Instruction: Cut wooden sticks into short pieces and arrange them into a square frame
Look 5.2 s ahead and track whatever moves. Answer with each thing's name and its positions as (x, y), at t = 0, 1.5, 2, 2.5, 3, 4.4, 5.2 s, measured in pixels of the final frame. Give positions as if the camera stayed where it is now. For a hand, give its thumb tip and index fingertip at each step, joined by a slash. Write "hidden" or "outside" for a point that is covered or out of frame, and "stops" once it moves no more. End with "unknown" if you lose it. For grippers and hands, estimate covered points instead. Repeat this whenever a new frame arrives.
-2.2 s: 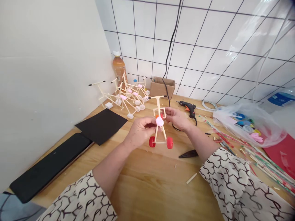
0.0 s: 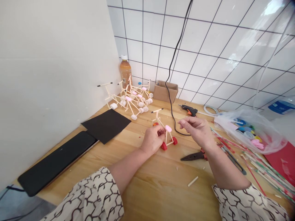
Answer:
small pink seat piece: (168, 128) (170, 130) (170, 130) hidden hidden (167, 133) (175, 150)
left hand: (165, 134)/(166, 135) (167, 116)/(169, 121) (170, 117)/(173, 120) (184, 135)/(191, 123) (179, 144)/(180, 153) (166, 197)/(172, 184) (176, 150)/(179, 149)
right hand: (180, 121)/(180, 126) (193, 113)/(194, 118) (209, 113)/(208, 118) (202, 121)/(199, 128) (246, 125)/(240, 129) (166, 138)/(170, 136) (179, 146)/(178, 146)

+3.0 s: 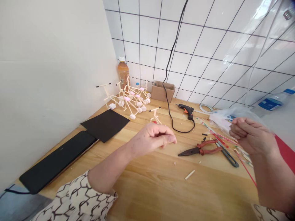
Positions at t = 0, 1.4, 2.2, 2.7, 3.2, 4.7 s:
wooden stick tricycle with red wheels: (155, 117) (155, 117) (155, 117) (155, 117) (155, 117) (162, 123)
small pink seat piece: hidden (164, 130) (171, 143) (154, 129) (165, 135) (166, 121)
left hand: (175, 139)/(176, 147) (164, 189)/(170, 178) (173, 145)/(175, 144) (158, 128)/(157, 128) (167, 135)/(168, 133) (166, 129)/(166, 126)
right hand: (235, 120)/(231, 124) (164, 136)/(167, 134) (175, 142)/(175, 142) unknown

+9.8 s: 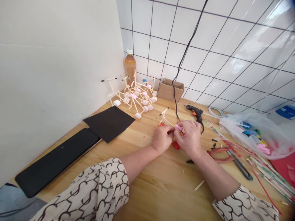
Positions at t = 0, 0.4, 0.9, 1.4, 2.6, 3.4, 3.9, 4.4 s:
wooden stick tricycle with red wheels: (170, 124) (170, 124) (170, 125) (171, 126) (171, 125) (170, 126) (174, 130) (174, 131)
left hand: (175, 132)/(176, 137) (174, 131)/(177, 136) (176, 132)/(178, 133) (176, 132)/(179, 133) (174, 133)/(178, 135) (172, 134)/(175, 132) (175, 122)/(174, 125) (178, 124)/(178, 128)
right hand: (178, 127)/(177, 129) (178, 127)/(177, 129) (180, 131)/(182, 127) (179, 131)/(181, 128) (179, 128)/(177, 129) (181, 132)/(181, 128) stops

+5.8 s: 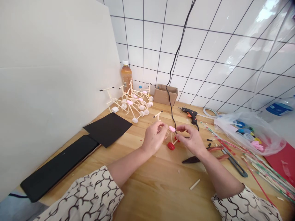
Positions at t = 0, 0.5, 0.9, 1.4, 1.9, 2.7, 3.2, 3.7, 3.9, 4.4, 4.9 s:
wooden stick tricycle with red wheels: (168, 132) (165, 129) (164, 129) (164, 128) (164, 128) (157, 125) (127, 117) (110, 117) (109, 116) (110, 114) (111, 114)
small pink seat piece: (172, 129) (172, 129) (172, 129) (172, 129) (172, 128) (165, 124) (136, 114) (117, 114) (116, 113) (117, 110) (115, 110)
black square paper sheet: (108, 129) (108, 129) (114, 128) (114, 130) (119, 146) (141, 189) (147, 188) (145, 189) stops
left hand: (168, 126)/(168, 130) (136, 130)/(137, 132) (115, 120)/(112, 116) (115, 125)/(104, 123) (116, 130)/(117, 130) (148, 165)/(149, 163) (151, 165)/(150, 165) unknown
right hand: (177, 134)/(176, 130) (171, 136)/(175, 137) (171, 136)/(175, 139) (171, 135)/(175, 139) (171, 135)/(174, 138) (165, 131)/(166, 132) (137, 122)/(138, 124) (120, 121)/(121, 123) (118, 119)/(120, 121) (119, 117)/(120, 118) (149, 127)/(148, 129)

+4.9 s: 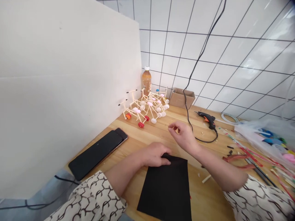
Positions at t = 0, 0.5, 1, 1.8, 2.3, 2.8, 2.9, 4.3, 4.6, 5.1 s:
black square paper sheet: (166, 187) (178, 178) (196, 165) (188, 152) (188, 153) (189, 155) (190, 156) (195, 161) (194, 162) (203, 155)
left hand: (170, 165)/(170, 162) (181, 158)/(178, 157) (193, 143)/(185, 143) (183, 135)/(177, 134) (182, 135)/(177, 135) (184, 137)/(179, 136) (184, 137)/(180, 137) (187, 139)/(181, 139) (188, 140)/(182, 140) (187, 137)/(184, 138)
right hand: (170, 128)/(168, 130) (224, 170)/(231, 184) (227, 172)/(228, 181) (236, 165)/(236, 174) (232, 163)/(237, 179) (234, 164)/(235, 176) (230, 168)/(227, 170) (227, 169)/(237, 186) (231, 166)/(226, 171) (229, 167)/(232, 180)

